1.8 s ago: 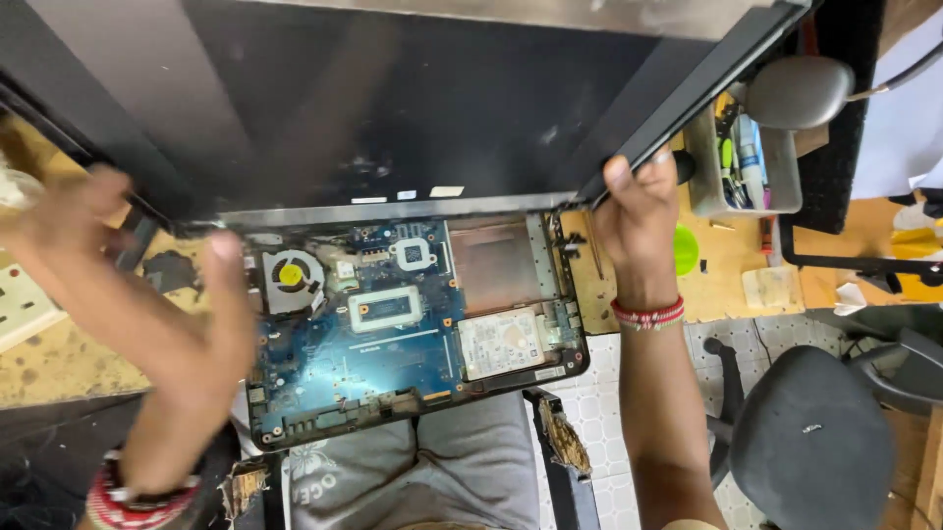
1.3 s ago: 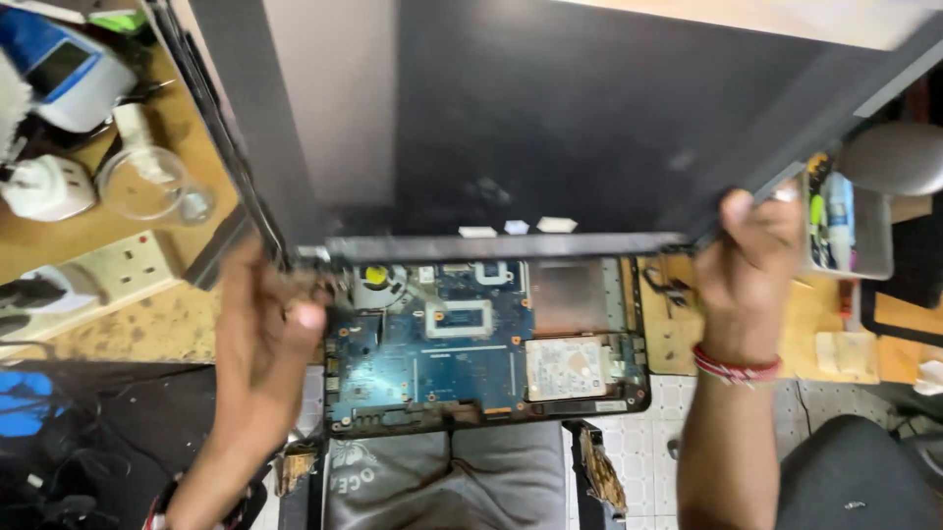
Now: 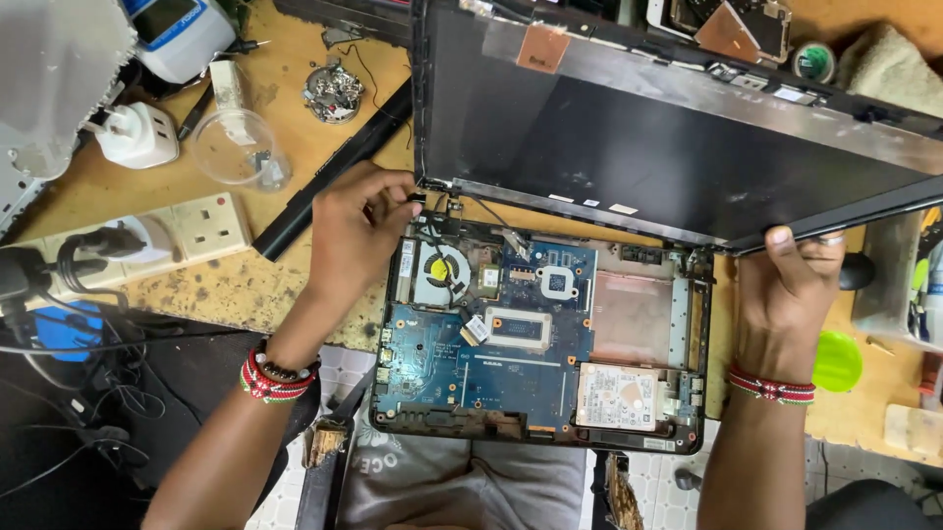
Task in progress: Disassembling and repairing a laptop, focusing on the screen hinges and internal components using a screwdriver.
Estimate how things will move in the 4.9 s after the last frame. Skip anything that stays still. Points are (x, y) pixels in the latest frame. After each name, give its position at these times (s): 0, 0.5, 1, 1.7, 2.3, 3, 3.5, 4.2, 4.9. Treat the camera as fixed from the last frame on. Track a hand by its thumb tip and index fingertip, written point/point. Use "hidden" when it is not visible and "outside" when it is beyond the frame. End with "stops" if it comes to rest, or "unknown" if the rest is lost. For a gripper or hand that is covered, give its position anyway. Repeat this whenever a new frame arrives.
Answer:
laptop screen assembly: (648, 132) (636, 148) (624, 141) (581, 164) (575, 164) (601, 159) (608, 175) (596, 189) (596, 197)
left hand: (417, 208)/(418, 188) (416, 198)/(412, 191) (413, 206)/(401, 197) (443, 238)/(401, 200) (435, 241)/(390, 219) (614, 360)/(636, 294) (644, 297)/(656, 276) (648, 298)/(660, 276) (636, 324)/(651, 286)
right hand: (767, 230)/(812, 186) (764, 239)/(806, 193) (754, 235)/(785, 205) (748, 230)/(772, 232) (752, 226)/(776, 231) (757, 225)/(793, 198) (752, 236)/(780, 221) (743, 242)/(764, 233) (742, 255)/(763, 232)

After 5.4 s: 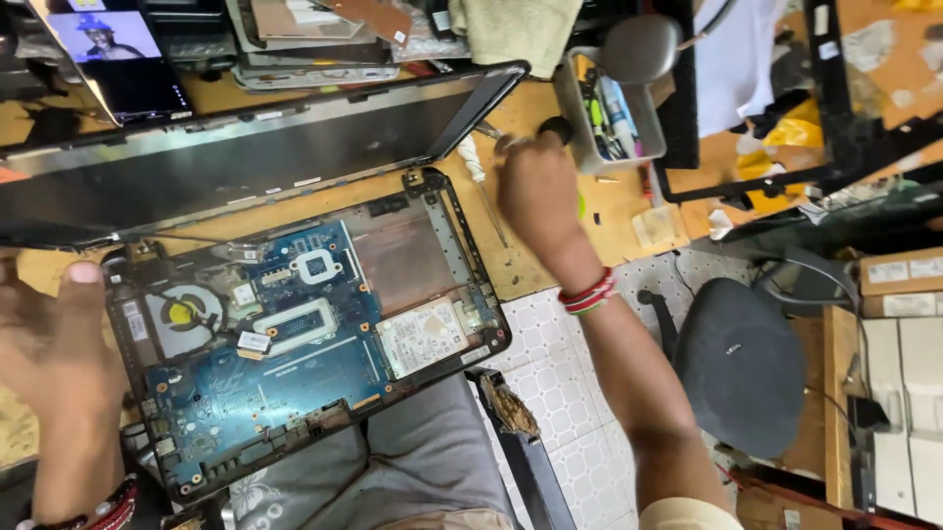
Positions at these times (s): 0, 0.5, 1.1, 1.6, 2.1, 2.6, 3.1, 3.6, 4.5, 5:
laptop screen assembly: (258, 159) (258, 159) (258, 159) (258, 159) (258, 159) (258, 159) (258, 159) (258, 159) (258, 159) (282, 137)
white-handled screwdriver: (474, 165) (474, 165) (630, 176) (632, 188) (462, 237) (235, 228) (236, 237) (230, 240) (258, 227) (276, 228)
left hand: (81, 264)/(20, 247) (134, 301)/(112, 247) (152, 288)/(124, 256) (157, 306)/(29, 238) (137, 293)/outside (158, 288)/(130, 277) (150, 293)/(127, 283) (137, 299)/(115, 284) (99, 253)/outside (159, 264)/(47, 194)
right hand: (507, 162)/(497, 164) (522, 182)/(505, 157) (595, 187)/(598, 184) (596, 191)/(600, 187) (379, 259)/(390, 249) (162, 271)/(163, 258) (168, 274)/(159, 265) (156, 282)/(153, 267) (180, 265)/(185, 258) (197, 257)/(203, 251)

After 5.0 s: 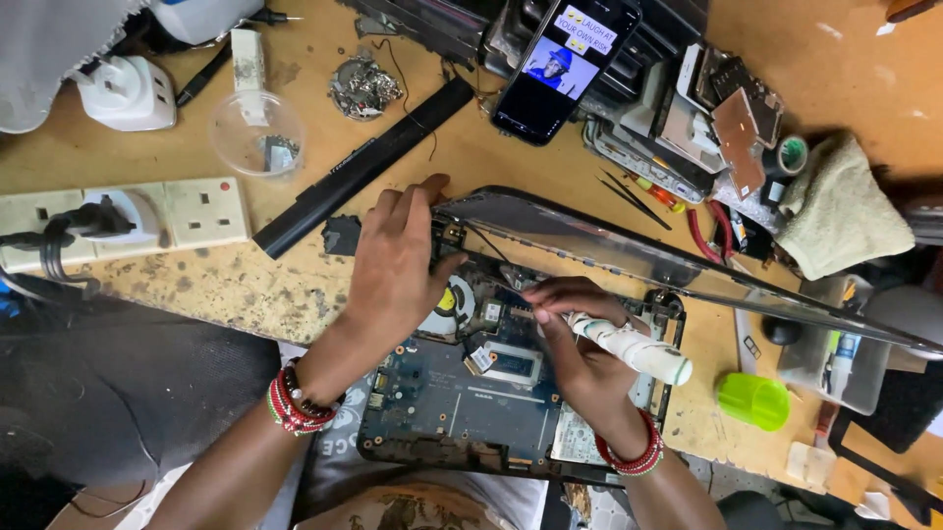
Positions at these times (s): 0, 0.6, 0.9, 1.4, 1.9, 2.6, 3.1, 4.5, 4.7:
laptop screen assembly: (656, 262) (657, 250) (656, 266) (663, 279) (662, 284) (658, 276) (652, 271) (653, 259) (656, 255)
white-handled screwdriver: (616, 342) (626, 333) (624, 331) (620, 331) (562, 294) (566, 283) (566, 280) (521, 257) (527, 256)
left hand: (451, 260)/(443, 176) (450, 252)/(448, 187) (452, 268)/(446, 197) (459, 261)/(445, 211) (455, 267)/(446, 212) (451, 267)/(444, 201) (426, 258)/(442, 188) (446, 266)/(430, 211) (446, 266)/(429, 212)
right hand: (529, 312)/(537, 311) (536, 309)/(548, 304) (533, 307)/(547, 300) (539, 302)/(558, 280) (487, 279)/(502, 271) (482, 269)/(501, 257) (485, 268)/(503, 252) (460, 254)/(488, 253) (456, 243)/(469, 232)

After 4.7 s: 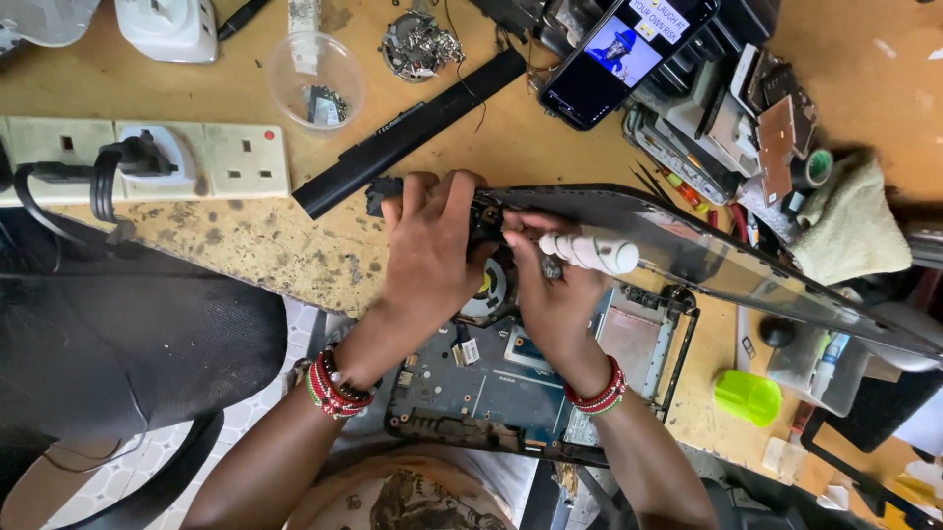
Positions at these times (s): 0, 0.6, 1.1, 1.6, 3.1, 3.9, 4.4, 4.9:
laptop screen assembly: (685, 258) (696, 251) (704, 249) (708, 251) (615, 226) stops
white-handled screwdriver: (579, 249) (584, 236) (581, 234) (576, 232) (867, 479) outside (842, 529) (807, 527)
left hand: (483, 249)/(479, 194) (484, 249)/(478, 205) (484, 248)/(482, 201) (490, 247)/(484, 198) (364, 296)/(349, 280) (732, 454)/(737, 426) (705, 430)/(708, 424) (676, 424)/(686, 422)
right hand: (507, 228)/(521, 219) (498, 232)/(518, 233) (495, 230)/(507, 236) (511, 236)/(513, 233) (847, 450)/(836, 446) (817, 494)/(819, 497) (786, 480)/(790, 484) (746, 474)/(763, 476)

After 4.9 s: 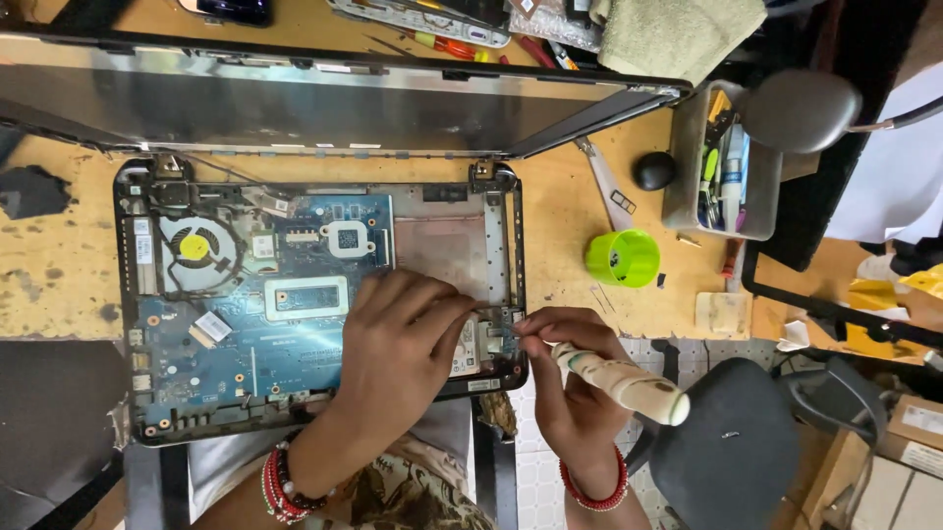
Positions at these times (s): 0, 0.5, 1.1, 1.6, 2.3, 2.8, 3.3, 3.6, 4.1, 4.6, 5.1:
white-handled screwdriver: (611, 378) (629, 257) (560, 191) (543, 164) (542, 178) (539, 186) (540, 179) (550, 179) (542, 192) (549, 197) (546, 186)
left hand: (467, 311)/(475, 303) (458, 328)/(458, 261) (456, 311)/(454, 274) (456, 311)/(453, 274) (453, 319)/(451, 282) stops
right hand: (530, 339)/(546, 335) (558, 231)/(704, 218) (522, 189)/(622, 163) (529, 178)/(578, 131) (506, 175)/(552, 130) (522, 188)/(587, 130) (508, 178)/(560, 136) (521, 185)/(563, 134) (510, 196)/(549, 162) (505, 197)/(555, 174) (510, 195)/(555, 151)

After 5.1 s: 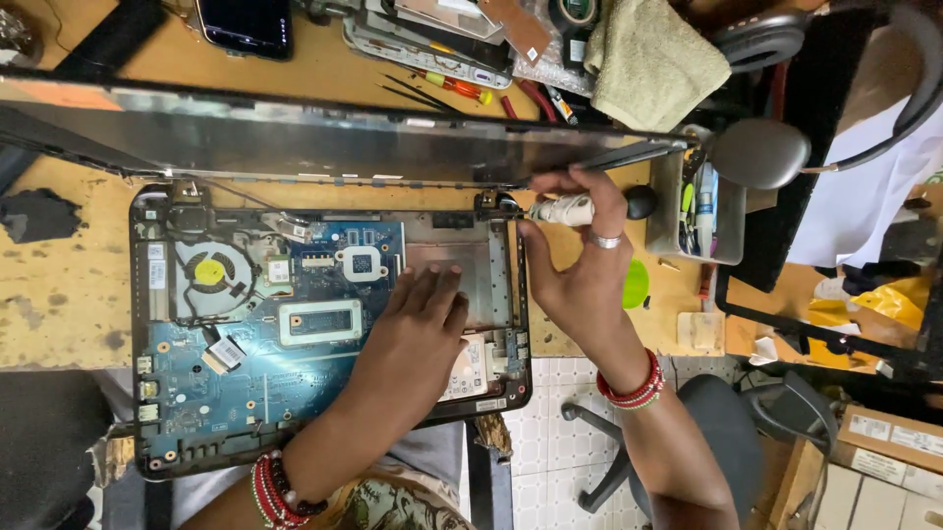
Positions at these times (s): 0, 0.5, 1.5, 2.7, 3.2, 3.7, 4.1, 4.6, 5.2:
white-handled screwdriver: (560, 211) (572, 200) (748, 285) (703, 292) (689, 403) (661, 408) (632, 406) (598, 357) (544, 286)
left hand: (459, 343)/(459, 302) (461, 344)/(460, 302) (463, 348)/(463, 300) (466, 347)/(467, 301) (510, 337)/(502, 303) (500, 334)/(497, 319) (486, 328)/(485, 320) (460, 324)/(468, 314) (194, 331)/(167, 299)
right hand: (525, 218)/(571, 180) (523, 196)/(549, 184) (628, 248)/(634, 248) (648, 283)/(648, 287) (589, 349)/(592, 350) (548, 361)/(555, 363) (529, 357)/(530, 362) (497, 342)/(505, 335) (460, 294)/(497, 267)

